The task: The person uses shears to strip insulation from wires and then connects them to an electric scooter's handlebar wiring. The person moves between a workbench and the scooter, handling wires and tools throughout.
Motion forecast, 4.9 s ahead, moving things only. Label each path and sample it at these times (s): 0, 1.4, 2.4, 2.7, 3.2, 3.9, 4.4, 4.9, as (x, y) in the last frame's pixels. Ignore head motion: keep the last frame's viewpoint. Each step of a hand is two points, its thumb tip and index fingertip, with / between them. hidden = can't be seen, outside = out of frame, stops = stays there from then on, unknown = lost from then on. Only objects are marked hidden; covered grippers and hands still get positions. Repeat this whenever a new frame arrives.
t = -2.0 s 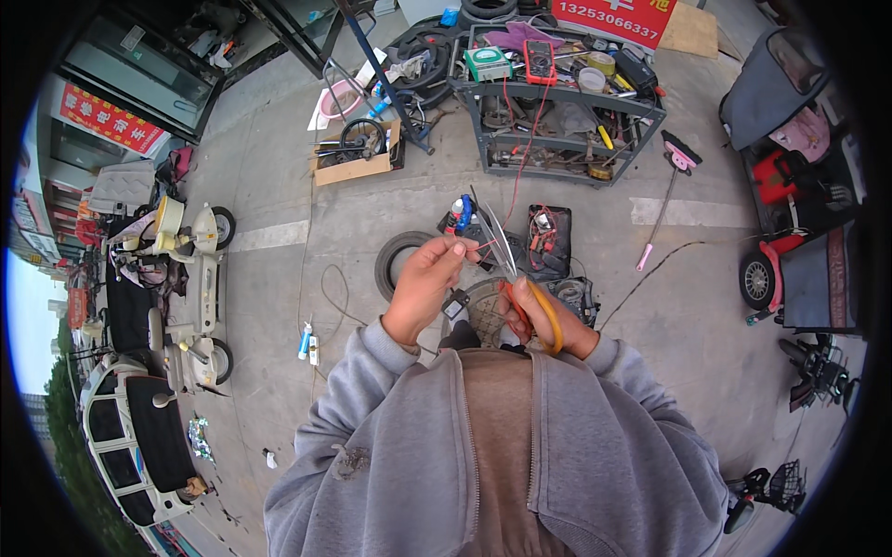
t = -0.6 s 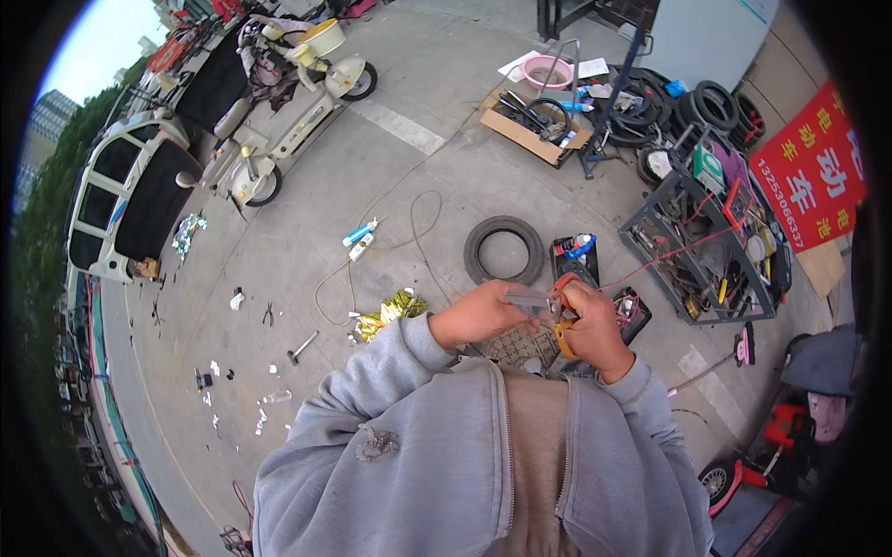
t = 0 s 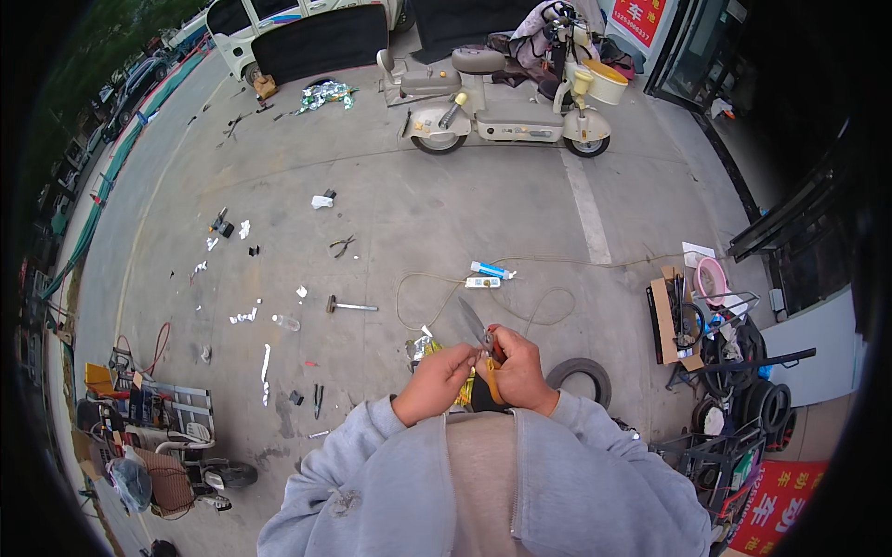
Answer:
orange-handled shears: (486, 348) (291, 6) outside outside outside outside outside outside
short thin red wire: hidden hidden hidden (403, 4) outside (515, 13) (530, 20) (534, 17)
left hand: (472, 361)/(477, 356) (309, 61)/(311, 62) (376, 10)/(377, 11) (402, 3)/(404, 4) outside (518, 11)/(515, 13) (535, 20)/(533, 21) (540, 18)/(538, 19)
right hand: (476, 359)/(489, 340) (310, 55)/(312, 53) (377, 6)/(380, 5) (414, 5)/(417, 5) (457, 9)/(460, 12) (472, 55)/(475, 57) (500, 40)/(504, 41) (530, 16)/(531, 17)

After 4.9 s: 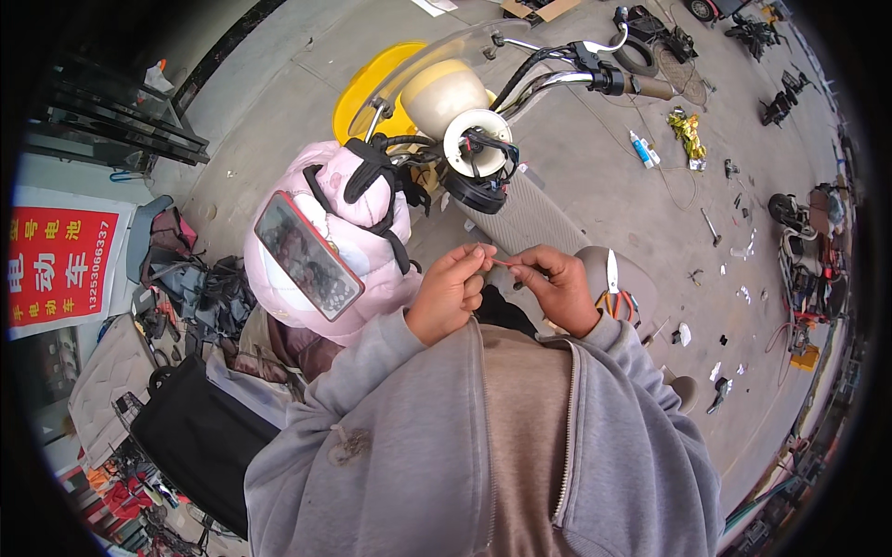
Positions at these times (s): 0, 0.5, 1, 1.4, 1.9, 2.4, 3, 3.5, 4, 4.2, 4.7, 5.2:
short thin red wire: (502, 262) (508, 256) (514, 253) (516, 259) (516, 272) (511, 258) (522, 266) (516, 269) (512, 260) (512, 251) (522, 208) (530, 183)
left hand: (474, 249)/(487, 249) (501, 258)/(504, 253) (507, 261)/(507, 264) (511, 263)/(511, 260) (508, 271)/(511, 270) (507, 261)/(511, 264) (514, 270)/(516, 268) (508, 265)/(515, 270) (506, 263)/(509, 263) (506, 251)/(508, 251) (519, 206)/(520, 210) (528, 186)/(529, 190)
right hand: (515, 272)/(516, 266) (518, 262)/(515, 252) (526, 260)/(524, 252) (520, 263)/(527, 258) (577, 230)/(580, 228) (523, 265)/(519, 248) (525, 269)/(533, 263) (587, 236)/(587, 223) (524, 263)/(528, 254) (548, 243)/(552, 236) (522, 169)/(524, 163) (539, 185)/(540, 181)

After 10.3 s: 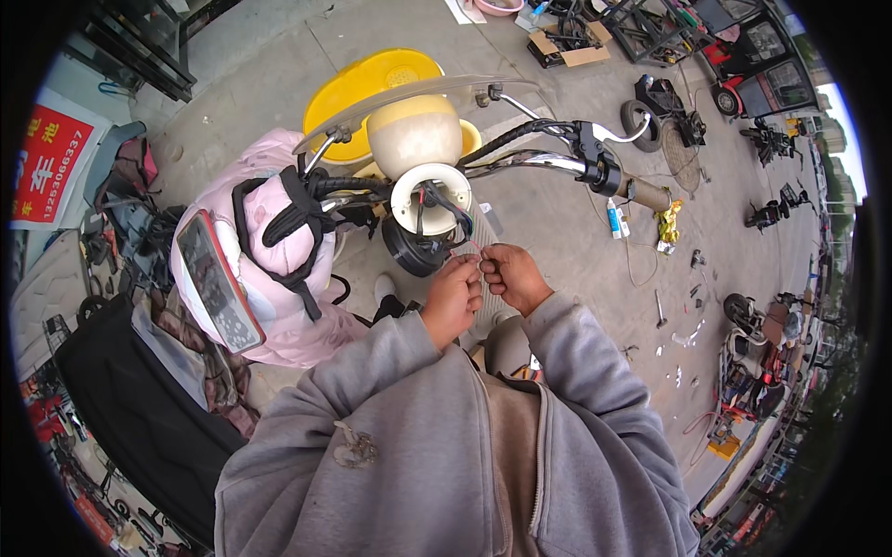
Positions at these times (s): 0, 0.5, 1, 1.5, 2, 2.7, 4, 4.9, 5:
left hand: (474, 262)/(476, 260) (471, 262)/(474, 262) (471, 262)/(475, 260) (479, 262)/(481, 266) (475, 264)/(477, 268) (474, 262)/(478, 268) (474, 240)/(480, 241) (470, 260)/(473, 261) (473, 260)/(476, 261)
right hand: (486, 250)/(486, 259) (485, 244)/(477, 254) (485, 255)/(487, 247) (486, 242)/(494, 241) (485, 241)/(491, 244) (485, 239)/(484, 250) (492, 254)/(494, 262) (479, 252)/(479, 245) (483, 251)/(482, 247)

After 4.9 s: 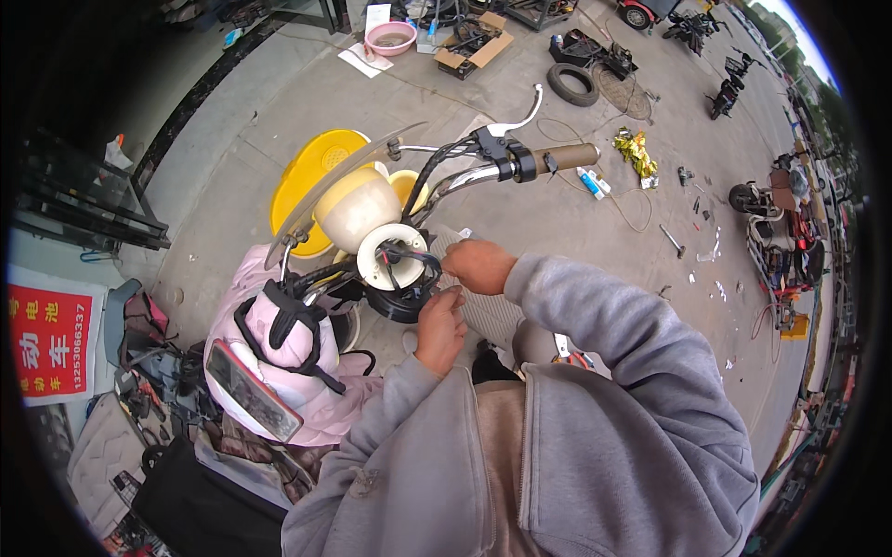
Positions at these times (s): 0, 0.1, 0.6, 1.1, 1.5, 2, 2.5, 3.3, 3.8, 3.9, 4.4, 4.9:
orange-handled shears: (570, 354) (570, 354) (570, 354) (570, 354) (570, 354) (570, 354) (570, 354) (570, 354) (543, 364) (532, 389) (622, 506) (667, 525)
short thin red wire: (454, 283) (455, 283) (458, 281) (457, 284) (458, 297) (462, 290) hidden hidden hidden hidden (607, 508) (659, 518)
left hand: (453, 290)/(457, 290) (455, 289)/(459, 289) (457, 289)/(458, 289) (456, 292)/(456, 295) (456, 295)/(458, 296) (451, 277)/(456, 276) (448, 278)/(462, 284) (474, 376)/(475, 385) (467, 425)/(466, 432) (483, 431)/(481, 437) (607, 505)/(600, 507) (661, 518)/(654, 518)
right hand: (458, 280)/(456, 274) (462, 277)/(460, 274) (456, 264)/(463, 281) (458, 274)/(457, 283) (460, 289)/(459, 291) (468, 294)/(469, 295) (507, 280)/(504, 281) (580, 371)/(584, 368) (545, 381)/(551, 375) (536, 405)/(542, 399) (612, 518)/(609, 510) (660, 521)/(659, 521)

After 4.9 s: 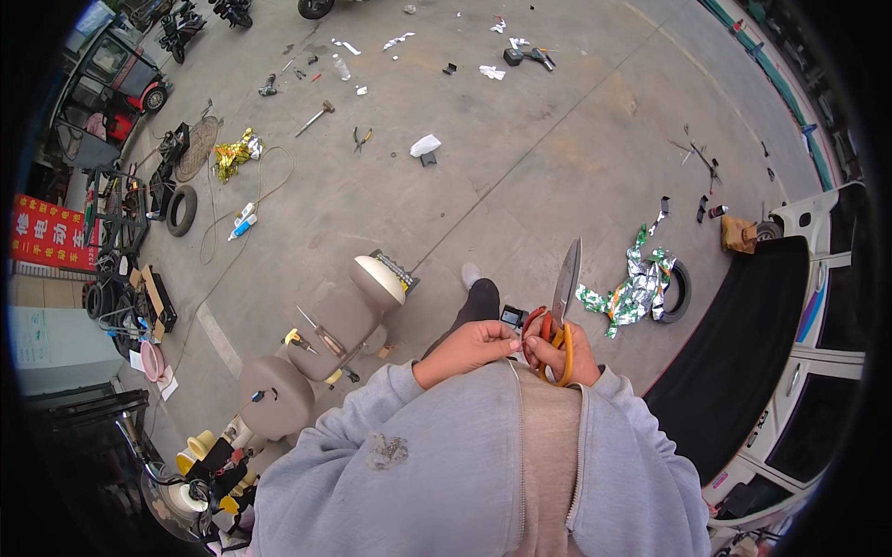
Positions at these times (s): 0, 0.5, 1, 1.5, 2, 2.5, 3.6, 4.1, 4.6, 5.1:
orange-handled shears: (556, 320) (518, 101) (343, 80) (216, 98) (157, 114) (148, 100) (138, 72) (131, 85) (128, 90) (121, 103)
short thin red wire: (520, 341) (494, 136) (319, 109) (222, 112) (159, 124) (149, 107) (138, 84) (134, 93) (130, 96) (122, 108)
left hand: (518, 341)/(520, 344) (389, 114)/(448, 111) (305, 83)/(339, 77) (224, 109)/(225, 111) (159, 130)/(162, 128) (141, 118)/(150, 113) (113, 123)/(118, 118) (113, 128)/(117, 123) (111, 133)/(114, 128) (117, 118)/(121, 113)
right hand: (528, 341)/(530, 339) (495, 128)/(493, 124) (352, 91)/(356, 89) (217, 109)/(219, 109) (157, 121)/(159, 120) (148, 108)/(150, 106) (139, 77)/(140, 81) (133, 89)/(134, 90) (130, 94)/(131, 95) (122, 105)/(122, 108)

